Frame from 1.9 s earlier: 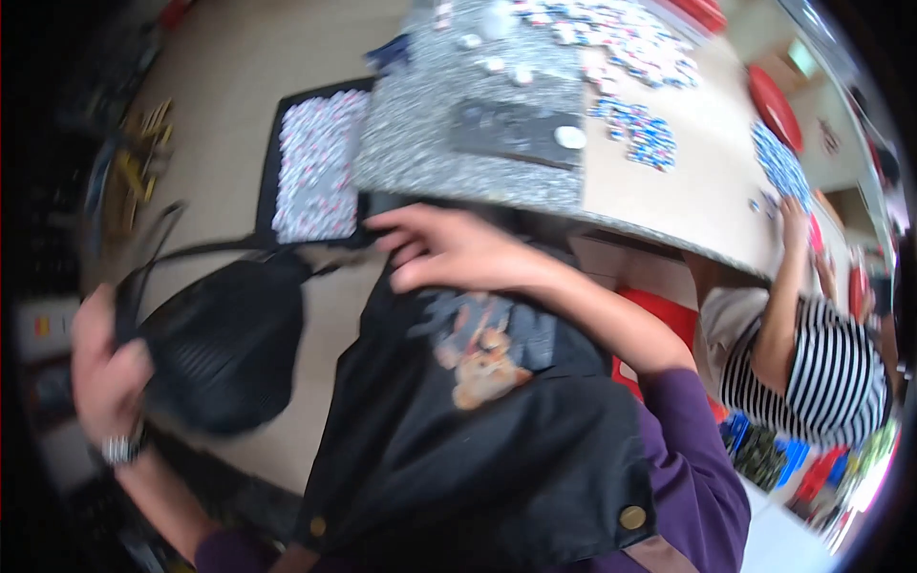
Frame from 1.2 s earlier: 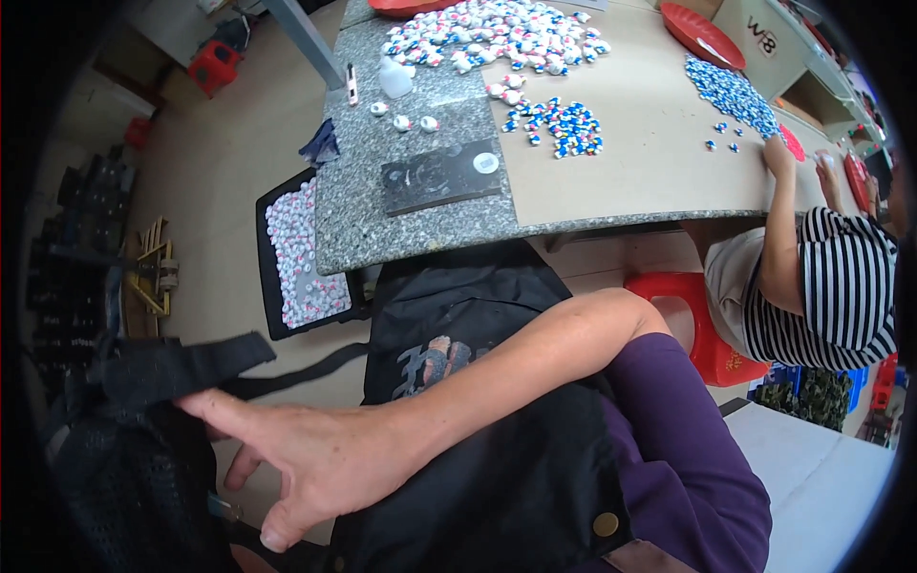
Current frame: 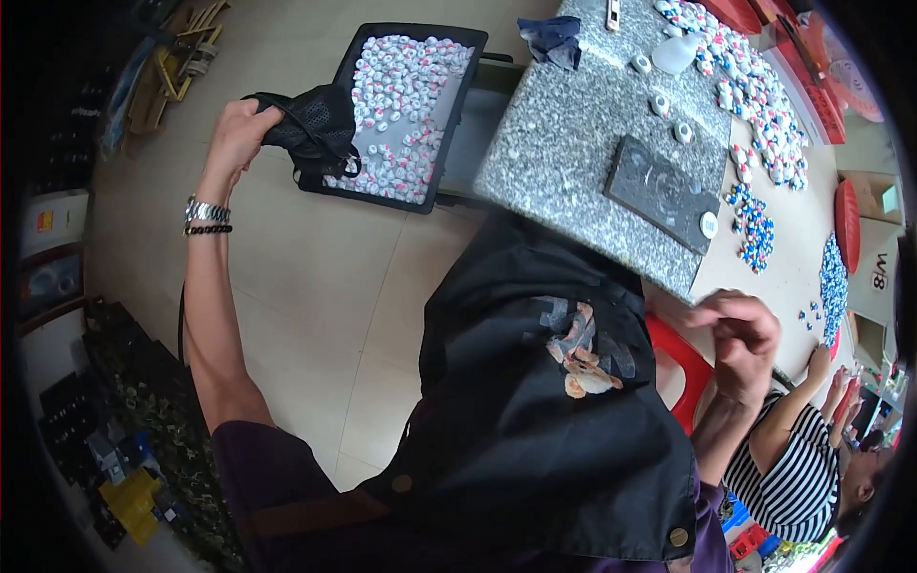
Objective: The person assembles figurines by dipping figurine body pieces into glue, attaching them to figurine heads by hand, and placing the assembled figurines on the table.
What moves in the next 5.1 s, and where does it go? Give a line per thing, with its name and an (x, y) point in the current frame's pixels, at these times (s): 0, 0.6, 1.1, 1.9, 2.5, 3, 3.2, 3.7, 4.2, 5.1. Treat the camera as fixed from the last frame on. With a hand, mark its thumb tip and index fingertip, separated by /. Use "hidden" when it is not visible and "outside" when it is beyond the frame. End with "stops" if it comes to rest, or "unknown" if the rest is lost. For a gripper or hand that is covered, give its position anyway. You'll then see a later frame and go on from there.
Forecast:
black mesh pouch: (312, 126) (384, 119) (392, 123) (416, 126) stops
white figurine head: hidden hidden hidden hidden hidden hidden hidden hidden (658, 236) (678, 232)
white figurine head: hidden hidden hidden hidden hidden hidden hidden hidden (624, 256) (657, 254)
blue figurine body: hidden hidden hidden hidden hidden hidden hidden (733, 252) (753, 252) (733, 239)
left hand: (277, 110)/(258, 132) (363, 121)/(348, 125) (437, 167)/(414, 164) (456, 196)/(451, 200) (484, 192)/(483, 180) (582, 97)/(584, 80) (472, 165)/(469, 147) (442, 297)/(433, 307) (645, 219)/(661, 205) (663, 221)/(680, 209)
right hand: (729, 356)/(716, 302) (778, 288)/(774, 255) (779, 304)/(782, 274) (782, 286)/(779, 255) (764, 294)/(767, 262) (751, 285)/(751, 254) (772, 296)/(777, 272) (733, 265)/(737, 254) (753, 254)/(754, 246) (727, 241)/(732, 231)

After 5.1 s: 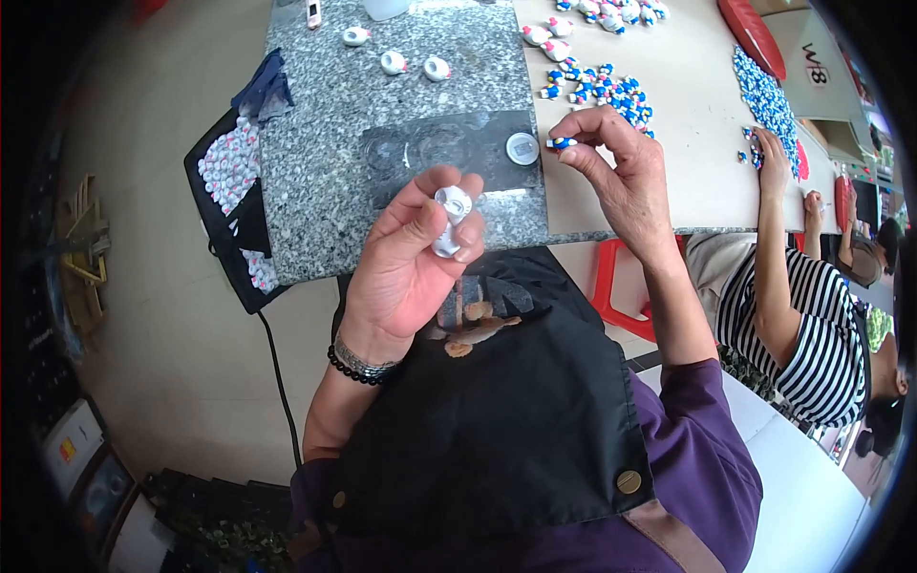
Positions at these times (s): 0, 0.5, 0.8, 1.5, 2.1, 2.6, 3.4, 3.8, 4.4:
white figurine head: (453, 203) (436, 200) (446, 185) (491, 163) (428, 102) (274, 64) (398, 30) stops
white figurine head: (437, 67) (437, 67) (437, 67) (437, 67) (437, 67) hidden hidden (502, 186) (526, 279)
white figurine head: (393, 62) (393, 62) (393, 62) (393, 62) (393, 62) hidden hidden (472, 205) hidden
white figurine head: (355, 36) (355, 36) (355, 36) (355, 36) (355, 36) (371, 64) (420, 158) (454, 200) hidden
white figurine head: (446, 242) (434, 246) (432, 240) hidden hidden hidden hidden (465, 244) hidden
blue figurine body: (562, 143) (525, 149) (527, 150) (518, 158) (452, 100) (287, 54) (370, 36) (415, 32) (415, 32)
left hand: (427, 205)/(453, 168) (408, 204)/(436, 171) (422, 189)/(451, 162) (488, 168)/(487, 154) (434, 105)/(427, 98) (276, 57)/(279, 63) (326, 57)/(410, 59) (414, 135)/(499, 142) (320, 273)/(335, 290)
right hand: (560, 147)/(559, 132) (540, 150)/(537, 140) (539, 151)/(538, 143) (519, 168)/(518, 147) (504, 117)/(495, 62) (352, 92)/(348, 39) (404, 122)/(420, 89) (575, 107)/(546, 95) (568, 272)/(563, 263)

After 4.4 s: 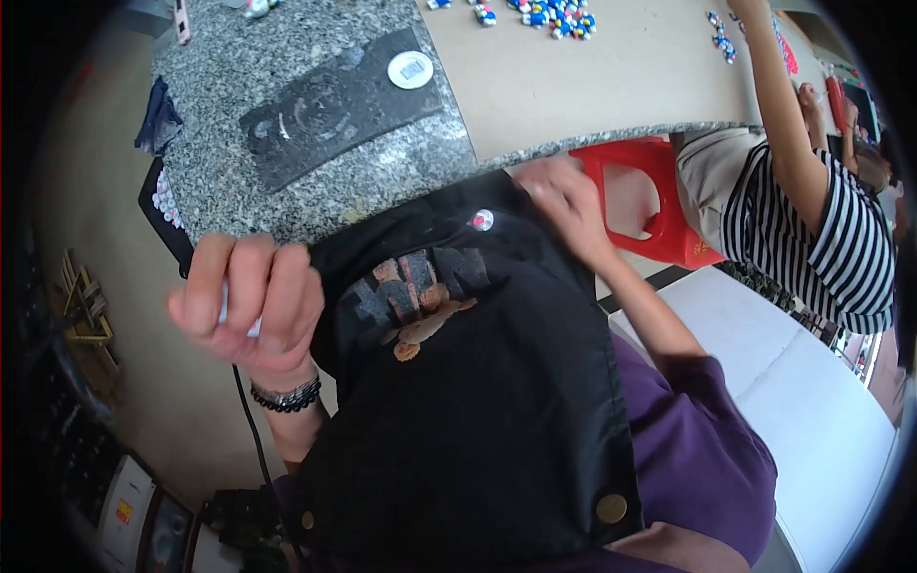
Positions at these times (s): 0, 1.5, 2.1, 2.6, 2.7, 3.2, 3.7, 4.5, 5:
white figurine head: (483, 219) (439, 195) (381, 139) (383, 132) (379, 135) (366, 148) (371, 100) (353, 17) (298, 11)
white figurine head: hidden (411, 234) (381, 203) (385, 201) (383, 203) hidden hidden hidden hidden
white figurine head: hidden (399, 274) (363, 240) (370, 240) (367, 244) (359, 248) hidden hidden hidden
blue figurine body: hidden hidden (488, 13) (474, 58) (466, 58) (417, 68) (423, 52) (371, 6) (317, 6)
left hand: (179, 300)/(191, 314) (384, 172)/(448, 176) (330, 133)/(399, 115) (339, 136)/(393, 109) (335, 141)/(390, 112) (337, 158)/(367, 129) (358, 108)/(361, 84) (358, 21)/(351, 15) (297, 16)/(287, 10)
right hand: (531, 201)/(524, 191) (452, 266)/(409, 176) (495, 19)/outside (480, 49)/(466, 33) (466, 51)/(462, 28) (436, 64)/(424, 58) (426, 58)/(418, 43) (383, 11)/outside (455, 10)/(438, 1)

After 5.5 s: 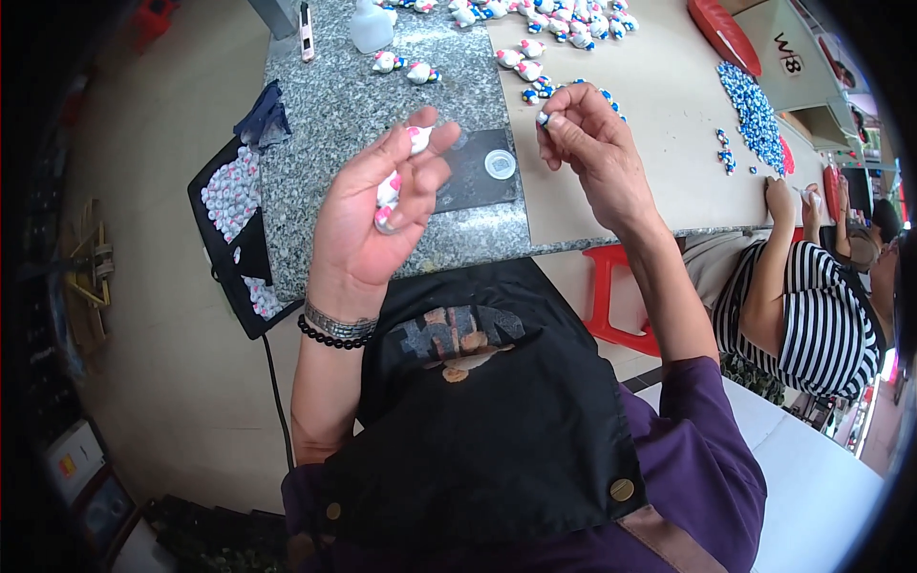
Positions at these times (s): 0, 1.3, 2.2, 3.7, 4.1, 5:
white figurine head: (415, 139) (436, 179) (472, 158) (416, 88) stops
white figurine head: (388, 189) hidden hidden (413, 166) (426, 168) (464, 180)
white figurine head: (387, 219) (425, 263) hidden (398, 249) (413, 252) hidden
blue figurine body: (543, 119) (507, 163) (486, 160) (432, 89) stops
blue figurine body: hidden hidden hidden (507, 167) (519, 143) (480, 182)
left hand: (395, 123)/(433, 114) (425, 170)/(445, 146) (478, 167)/(463, 160) (386, 161)/(431, 147) (413, 161)/(438, 152) (470, 188)/(455, 170)
right hand: (551, 116)/(539, 111) (518, 168)/(515, 154) (493, 163)/(486, 151) (510, 171)/(522, 166) (524, 148)/(522, 135) (481, 182)/(484, 166)

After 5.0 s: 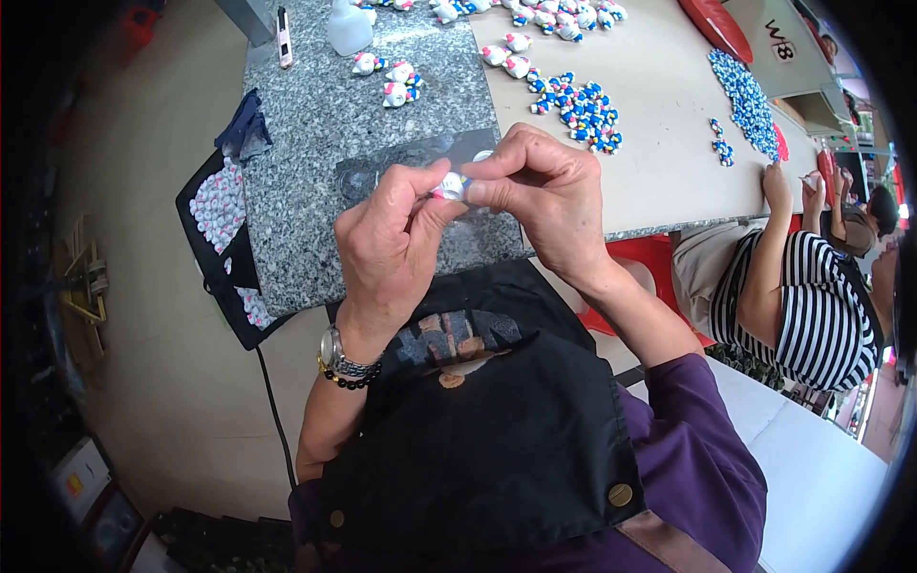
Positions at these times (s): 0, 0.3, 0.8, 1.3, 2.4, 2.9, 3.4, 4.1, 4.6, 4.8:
white figurine head: (450, 186) (441, 148) (376, 101) (354, 122) stops
white figurine head: hidden hidden hidden (386, 163) (411, 201) (416, 193) (437, 198) (446, 193) (457, 73) (465, 76)
blue figurine body: (467, 188) (461, 150) (418, 139) (375, 130) stops
blue figurine body: hidden hidden (540, 104) (521, 138) (491, 165) (498, 155) (467, 182) (466, 194) (472, 66) (474, 70)
left hand: (456, 195)/(441, 176) (449, 152)/(438, 136) (378, 110)/(364, 94) (374, 170)/(380, 137) (396, 208)/(413, 164) (403, 196)/(426, 158) (450, 207)/(442, 175) (467, 209)/(448, 178) (344, 99)/(323, 64) (342, 109)/(347, 94)
right hand: (468, 188)/(470, 172) (474, 154)/(468, 131) (550, 110)/(546, 97) (517, 147)/(506, 129) (504, 167)/(503, 162) (509, 160)/(505, 144) (474, 188)/(470, 168) (470, 200)/(471, 182) (472, 64)/(468, 56) (472, 66)/(471, 57)

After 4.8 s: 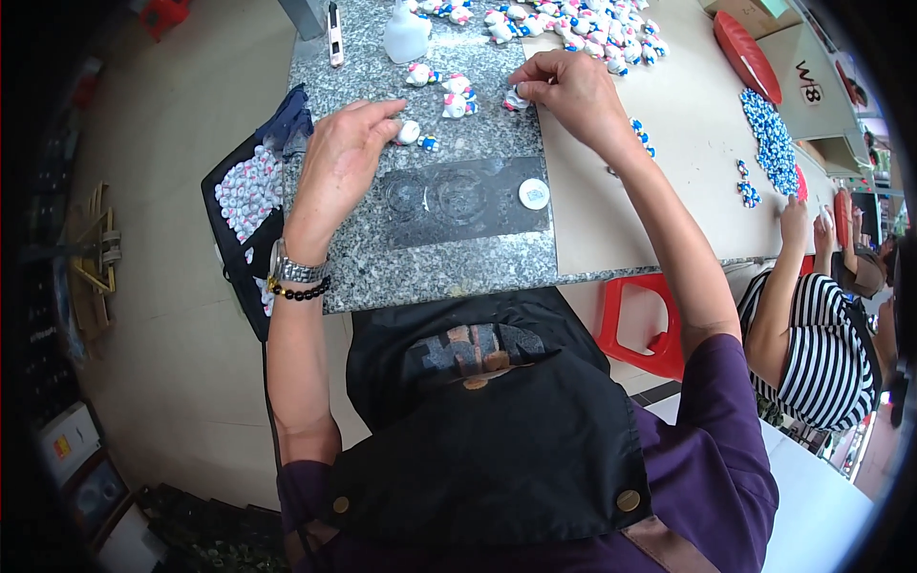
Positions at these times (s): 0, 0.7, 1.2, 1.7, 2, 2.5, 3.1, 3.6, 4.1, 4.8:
white figurine head: (407, 132) (392, 129) (393, 184) (433, 220) (440, 242) (478, 268) (481, 256) (511, 214) (517, 222) (427, 115)
blue figurine body: (428, 143) (423, 143) (450, 159) (512, 201) (554, 189) (583, 199) (532, 199) (554, 207) (539, 227) (446, 111)
left hand: (394, 117)/(398, 102) (396, 135)/(404, 110) (387, 180)/(414, 148) (431, 219)/(432, 185) (422, 234)/(440, 206) (455, 260)/(486, 246) (461, 256)/(487, 235) (509, 212)/(510, 201) (528, 231)/(506, 213) (426, 120)/(424, 115)
right hand: (522, 90)/(521, 80) (434, 151)/(443, 129) (465, 158)/(459, 139) (515, 190)/(516, 177) (561, 182)/(561, 174) (581, 195)/(590, 183) (536, 200)/(548, 189) (563, 189)/(557, 191) (541, 207)/(542, 212) (586, 101)/(575, 78)

